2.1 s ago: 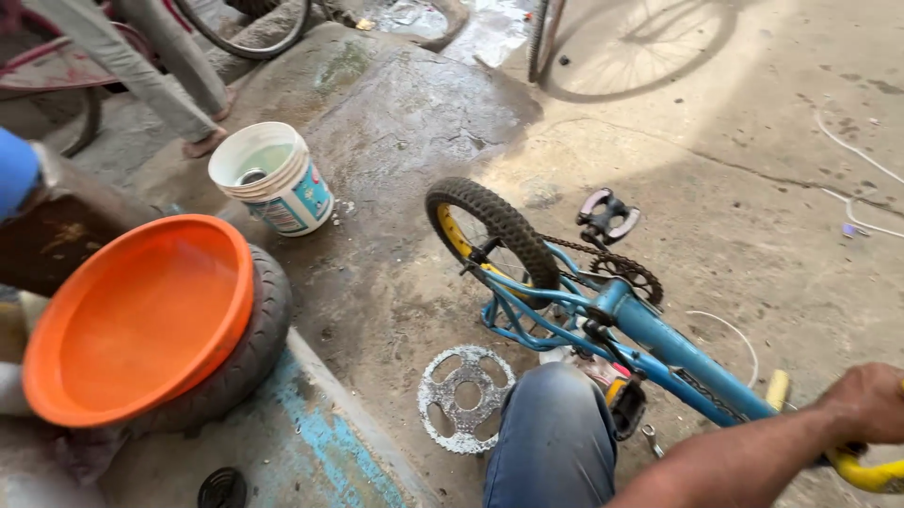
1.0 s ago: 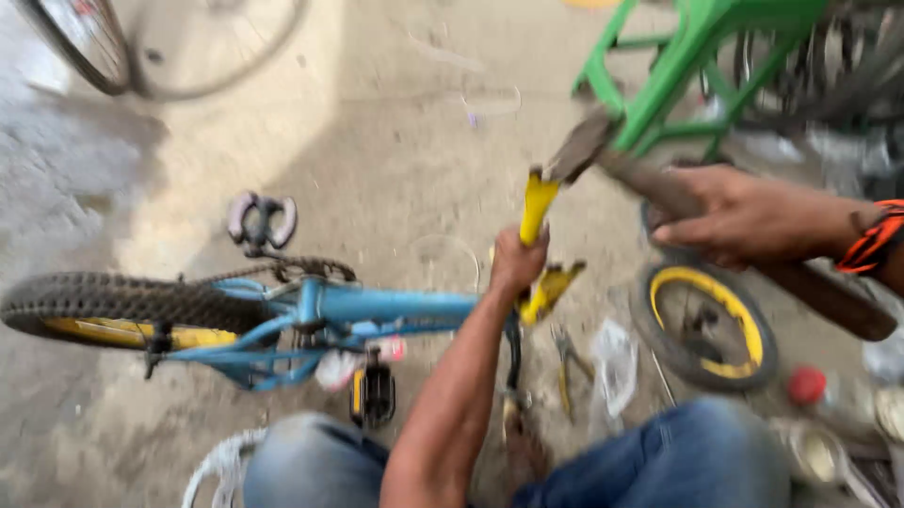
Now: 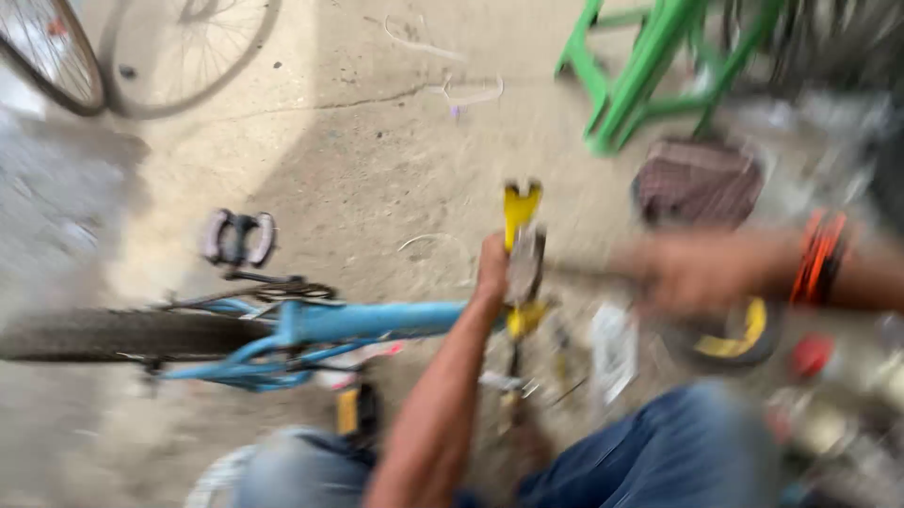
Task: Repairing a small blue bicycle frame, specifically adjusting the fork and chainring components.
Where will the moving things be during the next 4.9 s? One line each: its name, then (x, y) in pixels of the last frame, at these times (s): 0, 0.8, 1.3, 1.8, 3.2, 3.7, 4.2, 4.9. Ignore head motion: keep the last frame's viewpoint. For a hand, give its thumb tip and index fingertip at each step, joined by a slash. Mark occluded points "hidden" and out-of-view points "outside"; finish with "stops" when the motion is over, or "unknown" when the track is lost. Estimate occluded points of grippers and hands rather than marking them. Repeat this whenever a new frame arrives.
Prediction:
small blue bicycle with yellow fork: (328, 323) (325, 341) (316, 335) (309, 326) (297, 312) (334, 300) (335, 301) (339, 311)
wooden-handled hammer: (586, 272) (573, 371) stops
left hand: (508, 229)/(506, 238) (485, 325)/(508, 317) (476, 297)/(491, 315) (505, 313)/(496, 295) (484, 249)/(437, 157) (532, 232)/(490, 179) (218, 301)/(199, 332) (328, 301)/(265, 300)
right hand: (624, 316)/(575, 260) (620, 394)/(624, 377) (551, 247)/(527, 227) (497, 291)/(493, 282) (533, 249)/(514, 219) unknown

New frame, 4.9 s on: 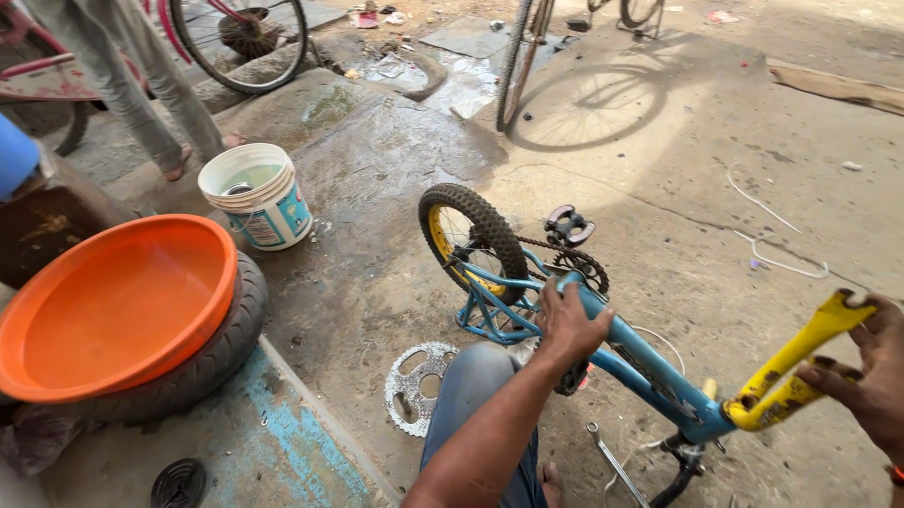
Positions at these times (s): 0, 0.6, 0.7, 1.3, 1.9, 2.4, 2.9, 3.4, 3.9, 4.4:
small blue bicycle with yellow fork: (610, 327) (607, 319) (612, 321) (608, 301) (616, 298) (615, 294) (610, 298) (604, 301) stops
left hand: (613, 313)/(568, 283) (641, 348)/(634, 324) (641, 343)/(632, 322) (629, 337)/(614, 326) (624, 335)/(606, 328) (601, 344)/(599, 324) (609, 356)/(594, 340) (571, 323)/(566, 285) (590, 344)/(579, 284) (600, 376)/(596, 308)
right hand: (796, 368)/(853, 306) outside/(879, 296) outside/(892, 307) outside/(821, 341) outside/(824, 333) outside/(830, 336) outside/(803, 362) outside/(802, 367) (897, 370)/(801, 367) (888, 368)/(802, 356)

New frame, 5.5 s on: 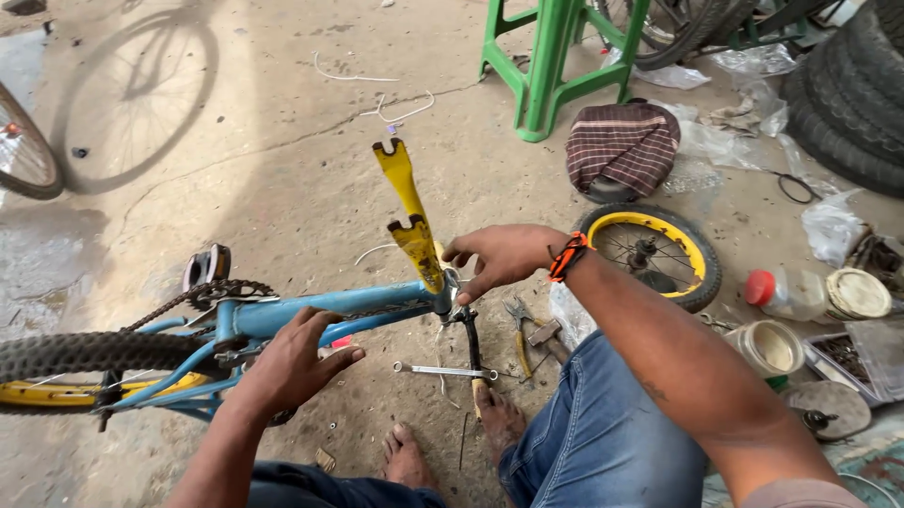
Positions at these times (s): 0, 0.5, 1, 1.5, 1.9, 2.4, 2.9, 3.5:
left hand: (361, 352)/(335, 316) (361, 360)/(339, 328) (360, 356)/(340, 328) (371, 353)/(346, 331) (372, 352)/(347, 327) (372, 350)/(347, 325) (371, 343)/(347, 321) (359, 340)/(338, 323)
right hand: (465, 306)/(449, 259) (463, 297)/(451, 253) (465, 297)/(454, 254) (472, 292)/(462, 255) (469, 285)/(462, 253) (470, 281)/(465, 253) stops

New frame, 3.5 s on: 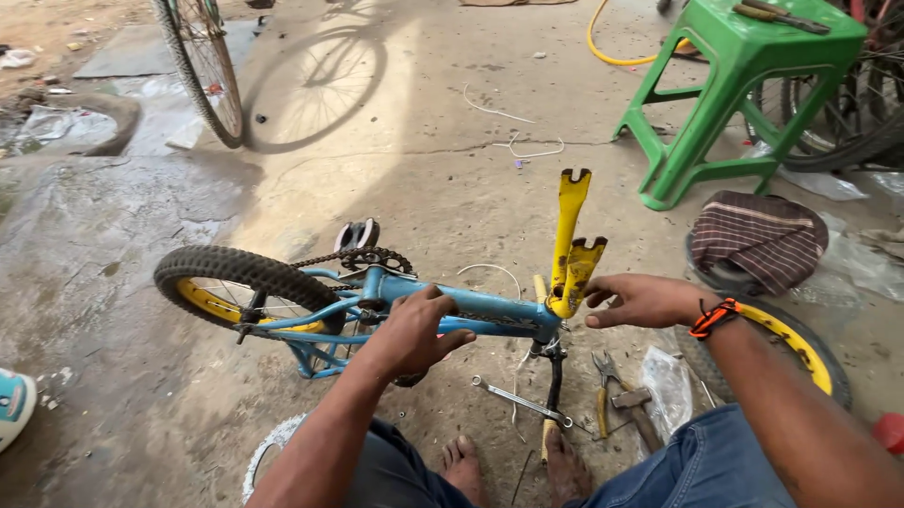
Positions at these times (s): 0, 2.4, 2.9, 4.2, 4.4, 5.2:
small blue bicycle with yellow fork: (412, 292) (430, 295) (427, 289) (420, 286) (430, 286) (446, 280)
left hand: (472, 339)/(453, 318) (393, 283)/(393, 304) (399, 284)/(389, 303) (397, 283)/(373, 297) (404, 287)/(378, 291) (422, 281)/(391, 273)
right hand: (588, 322)/(584, 295) (613, 291)/(600, 262) (605, 281)/(596, 256) unknown

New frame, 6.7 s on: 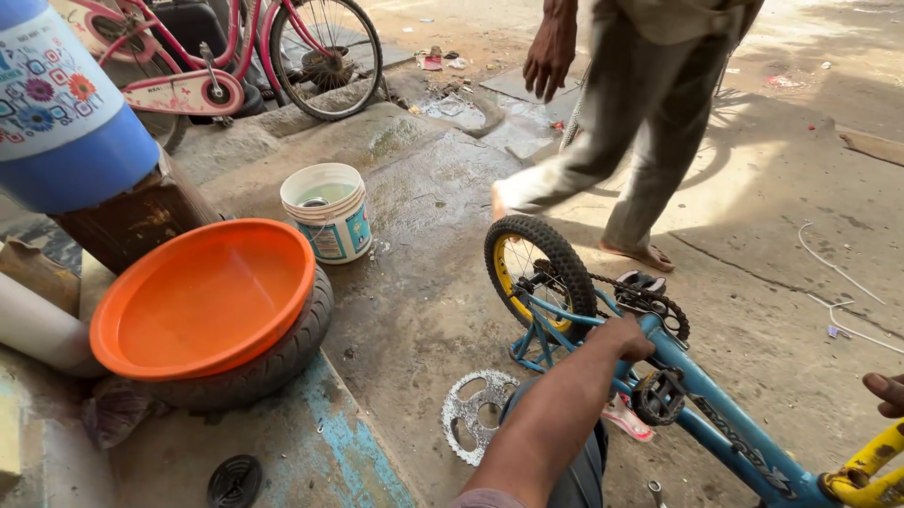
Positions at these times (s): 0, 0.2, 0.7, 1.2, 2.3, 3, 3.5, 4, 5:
small blue bicycle with yellow fork: (675, 361) (677, 362) (672, 357) (680, 363) (678, 355) (672, 362) (745, 405) (690, 370) (657, 357)
left hand: (645, 350)/(626, 324) (645, 351)/(623, 320) (643, 344)/(621, 334) (662, 359)/(619, 324) (621, 348)/(620, 297) (623, 348)/(588, 305) unknown
right hand: (849, 374)/(880, 399) (847, 379)/(879, 404) (854, 376)/(874, 392) (876, 380)/(891, 405) (858, 354)/(880, 398) (868, 357)/(898, 398) (890, 440)/(882, 478) (867, 399)/(857, 431) outside

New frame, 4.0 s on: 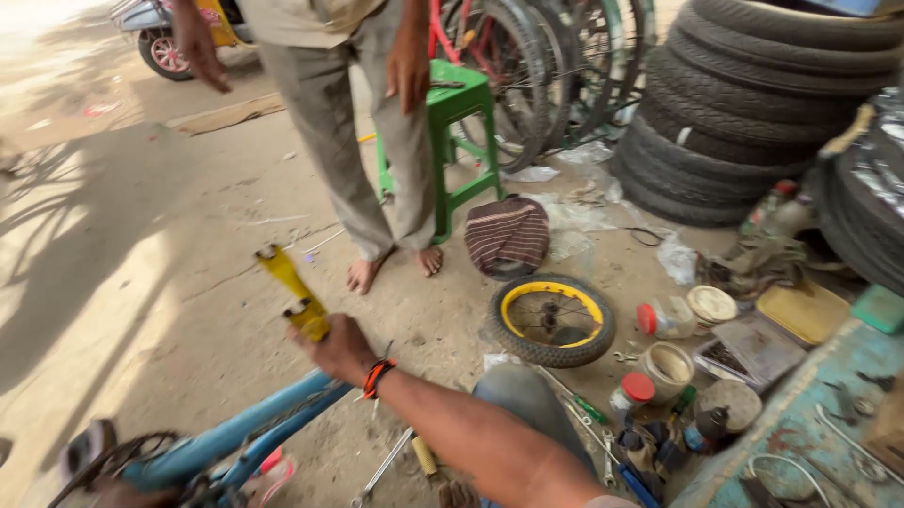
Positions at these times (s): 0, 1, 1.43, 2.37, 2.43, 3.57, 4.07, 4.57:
small blue bicycle with yellow fork: (198, 452) (222, 431) (216, 435) (197, 445) (196, 446) hidden (204, 433) (191, 423)
dark cloth rag: (770, 495) hidden hidden hidden hidden outside outside (192, 125)
right hand: (289, 332)/(314, 345) (248, 146)/(254, 192) (259, 130)/(258, 188) (293, 308)/(294, 293) (294, 307)/(296, 295) outside outside (111, 25)/(144, 60)

